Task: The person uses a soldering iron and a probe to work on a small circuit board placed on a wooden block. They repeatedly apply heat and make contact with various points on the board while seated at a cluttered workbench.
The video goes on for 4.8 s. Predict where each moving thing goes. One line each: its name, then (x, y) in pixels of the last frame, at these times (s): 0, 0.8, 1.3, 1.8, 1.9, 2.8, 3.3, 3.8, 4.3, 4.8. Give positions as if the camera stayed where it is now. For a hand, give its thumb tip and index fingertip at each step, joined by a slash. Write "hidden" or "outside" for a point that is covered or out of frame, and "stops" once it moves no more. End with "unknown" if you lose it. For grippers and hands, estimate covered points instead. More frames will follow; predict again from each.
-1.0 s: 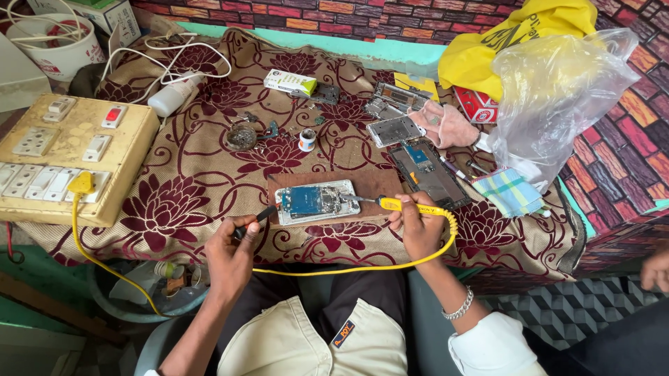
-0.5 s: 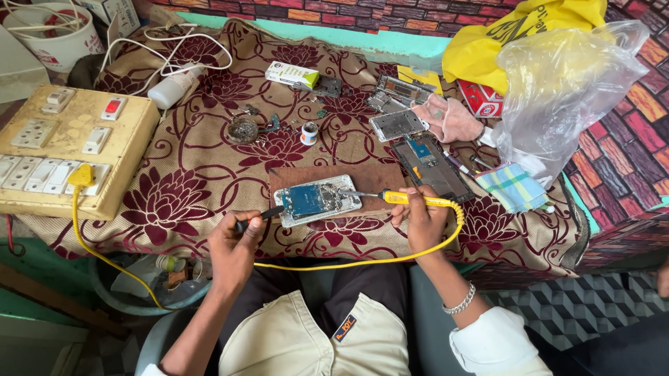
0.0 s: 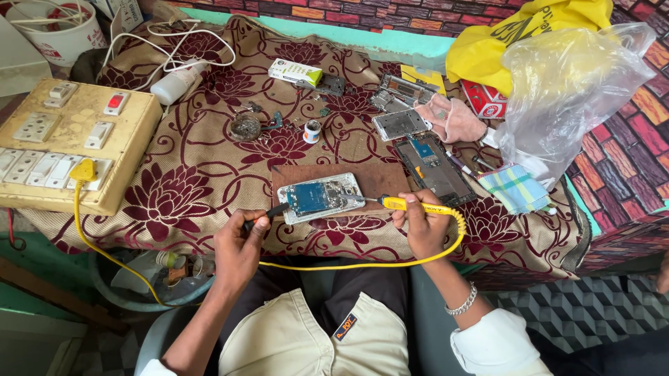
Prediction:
yellow soldering iron: (398, 204) (399, 203) (400, 202) (405, 199) (401, 200) (398, 201) (407, 190) (429, 186) (413, 194) (410, 193)
right hand: (409, 196)/(402, 199) (411, 197)/(405, 199) (412, 196)/(406, 198) (418, 192)/(408, 196) (415, 193)/(407, 196) (409, 196)/(402, 197) (424, 194)/(415, 185) (457, 181)/(432, 181) (437, 182)/(416, 188) (434, 183)/(413, 188)

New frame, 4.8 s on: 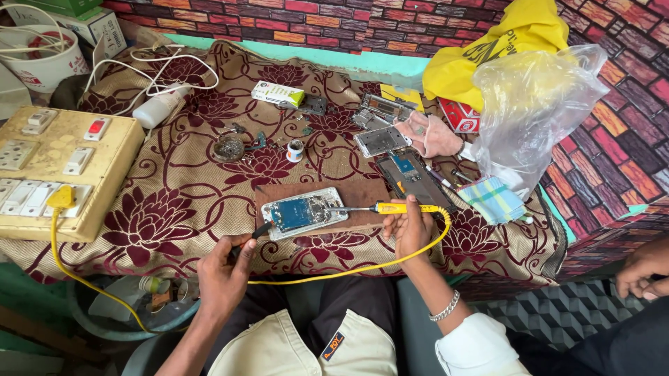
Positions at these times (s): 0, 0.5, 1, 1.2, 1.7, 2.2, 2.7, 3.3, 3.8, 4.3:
yellow soldering iron: (392, 208) (392, 208) (392, 206) (393, 207) (412, 194) (418, 187) (405, 191) (379, 218) stops
right hand: (414, 197)/(395, 202) (415, 197)/(395, 202) (415, 197)/(392, 201) (416, 197)/(393, 200) (441, 197)/(414, 187) (434, 196)/(425, 180) (405, 204)/(408, 181) (395, 223)/(381, 210) (400, 216)/(382, 214) (403, 211)/(385, 213)

